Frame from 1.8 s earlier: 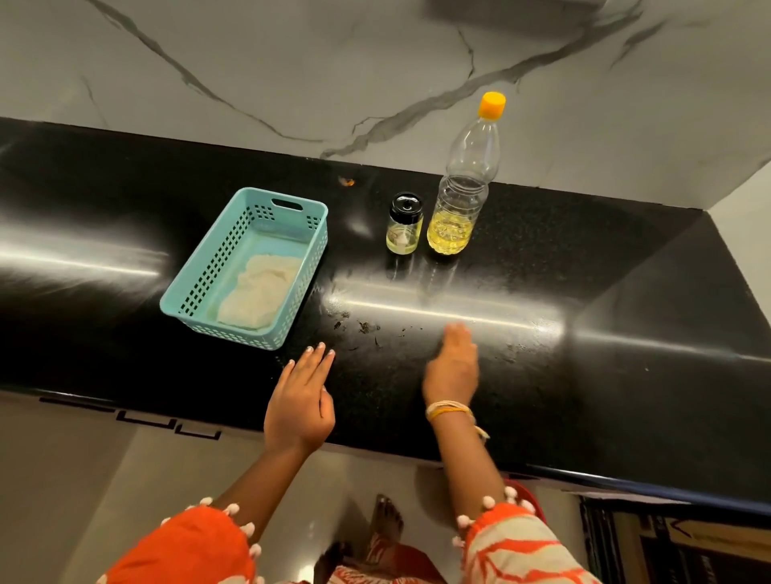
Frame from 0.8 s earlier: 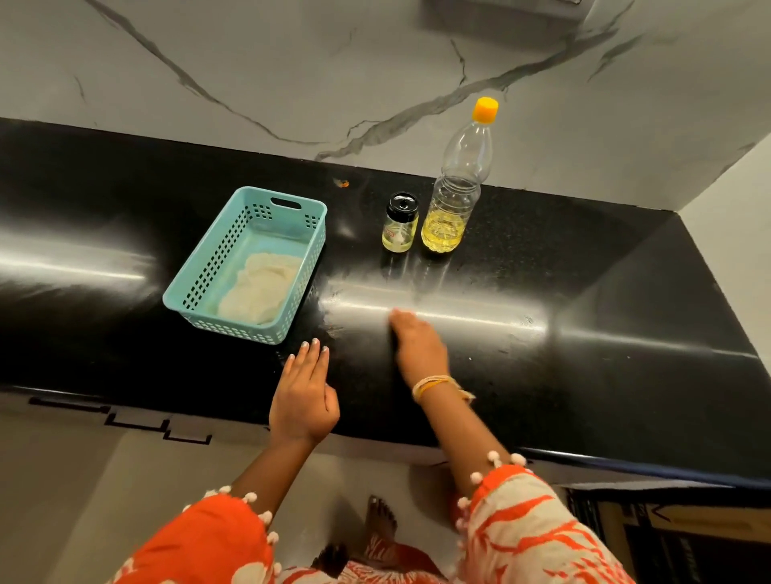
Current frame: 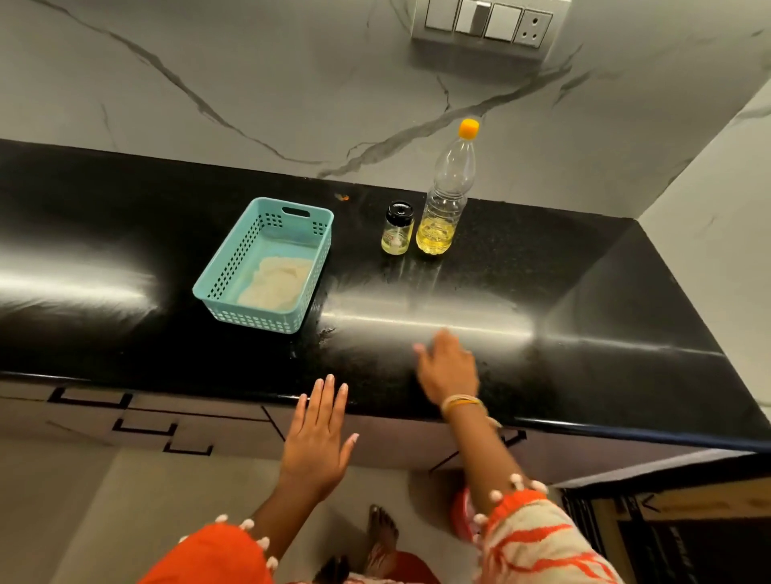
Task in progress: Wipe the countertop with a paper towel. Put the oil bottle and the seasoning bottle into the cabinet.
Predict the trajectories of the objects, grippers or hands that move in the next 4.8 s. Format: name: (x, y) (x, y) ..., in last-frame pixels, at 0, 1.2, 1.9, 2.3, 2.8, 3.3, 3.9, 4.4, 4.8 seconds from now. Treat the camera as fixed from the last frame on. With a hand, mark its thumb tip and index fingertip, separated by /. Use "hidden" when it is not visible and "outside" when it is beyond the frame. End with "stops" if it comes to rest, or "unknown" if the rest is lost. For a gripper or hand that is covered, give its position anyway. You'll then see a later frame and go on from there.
crumpled white paper towel: hidden hidden (526, 466) (560, 508) (508, 518) (494, 510) hidden hidden hidden
left hand: (356, 440)/(338, 392) (349, 457)/(336, 402) (520, 476)/(515, 448) (555, 509)/(547, 501) (503, 515)/(499, 512) (485, 504)/(484, 489) (526, 510)/(523, 495) (495, 500)/(498, 467) (454, 300)/(459, 250)
right hand: (431, 352)/(452, 344) (336, 423)/(351, 387) (532, 471)/(531, 455) (572, 514)/(565, 508) (513, 525)/(514, 522) (500, 526)/(501, 515) (550, 529)/(541, 523) (532, 508)/(519, 479) (516, 299)/(510, 265)

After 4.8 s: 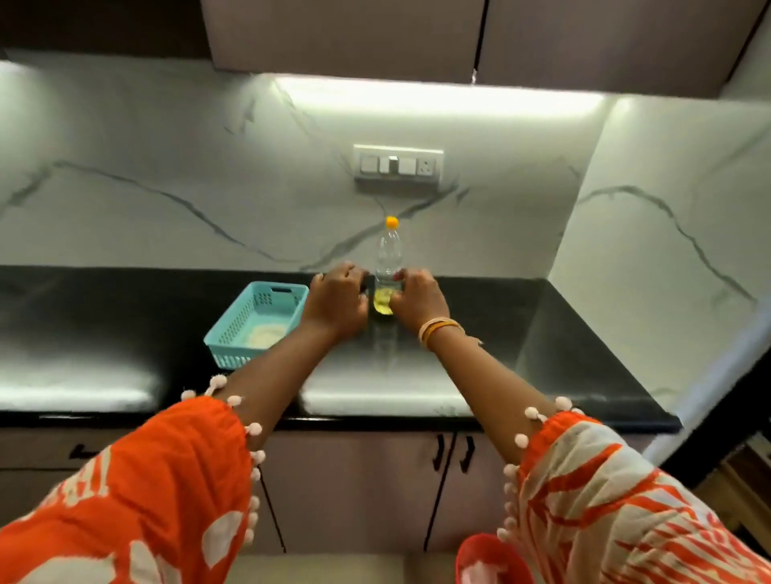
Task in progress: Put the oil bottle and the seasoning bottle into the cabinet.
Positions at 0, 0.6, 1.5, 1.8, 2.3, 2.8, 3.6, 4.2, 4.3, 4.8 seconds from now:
brown ribbed cabinet door: (343, 36) (343, 36) outside outside outside outside hidden hidden hidden hidden
left hand: (354, 283)/(356, 258) (303, 80)/(305, 37) (347, 84)/(371, 10) (347, 81)/(367, 6) (317, 78)/outside outside outside outside outside (303, 133)/(295, 72)
right hand: (391, 282)/(390, 267) (354, 68)/(356, 40) (402, 7)/outside (412, 8)/outside outside outside outside (21, 13)/outside (109, 35)/outside (333, 161)/(360, 105)

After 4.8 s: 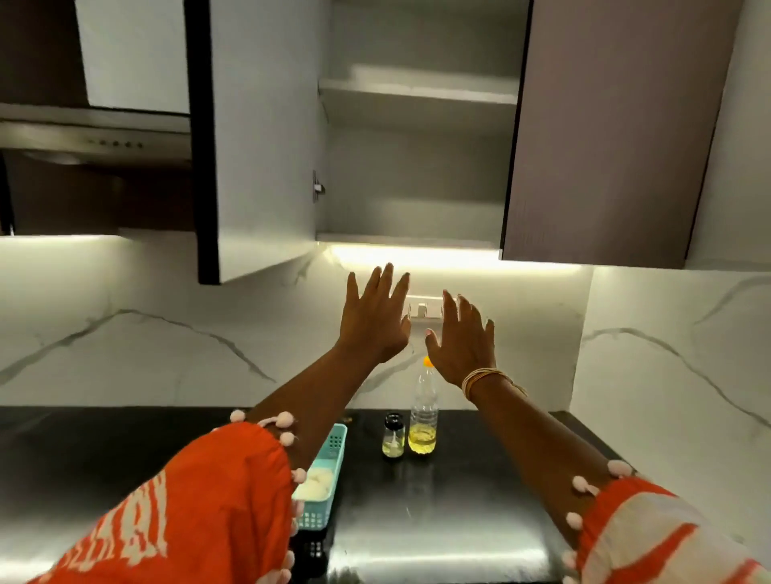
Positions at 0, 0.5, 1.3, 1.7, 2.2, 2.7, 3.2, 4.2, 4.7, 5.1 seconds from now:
clear oil bottle with yellow cap: (424, 408) (424, 408) (425, 409) (426, 409) (437, 399) (459, 323) (472, 212) (427, 185) stops
small glass seasoning bottle with black lid: (394, 436) (394, 436) (395, 434) (394, 433) (398, 423) (411, 356) (416, 249) (386, 212) stops
left hand: (411, 318)/(406, 277) (414, 408)/(404, 376) (407, 436)/(383, 421) (409, 431)/(393, 423) (415, 422)/(399, 409) (426, 349)/(409, 336) (430, 236)/(417, 228) (399, 202)/(385, 197) (399, 208)/(385, 203) (394, 222)/(368, 204)
right hand: (428, 335)/(448, 296) (426, 418)/(437, 395) (410, 434)/(435, 414) (409, 432)/(424, 419) (420, 429)/(435, 412) (444, 357)/(461, 338) (456, 245)/(469, 233) (413, 206)/(431, 199) (414, 212)/(430, 206) (416, 233)/(448, 216)

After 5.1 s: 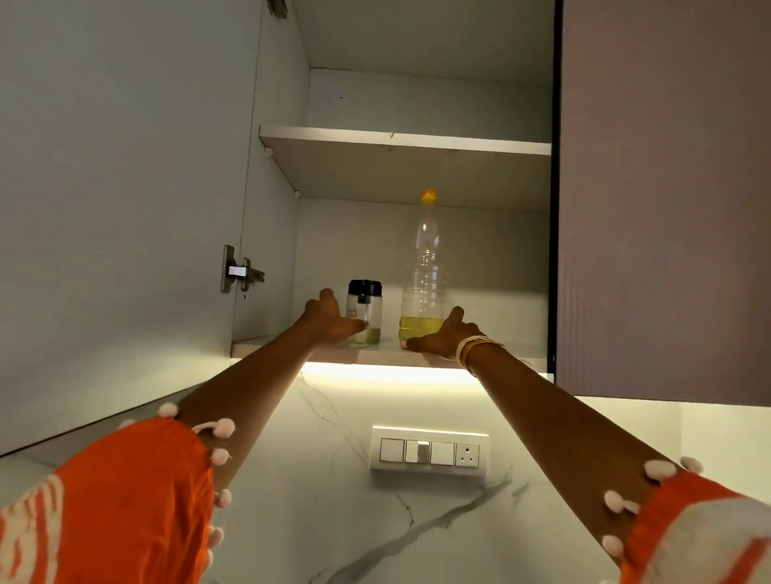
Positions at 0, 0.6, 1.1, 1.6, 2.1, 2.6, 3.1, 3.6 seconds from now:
brown ribbed cabinet door: (123, 193) (123, 193) (123, 193) hidden hidden outside (396, 84) (391, 151)
left hand: (367, 323)/(331, 295) (385, 376)/(349, 295) (195, 296)/(224, 108) unknown
right hand: (403, 341)/(455, 313) (464, 402)/(502, 324) (254, 489)/(407, 336) unknown

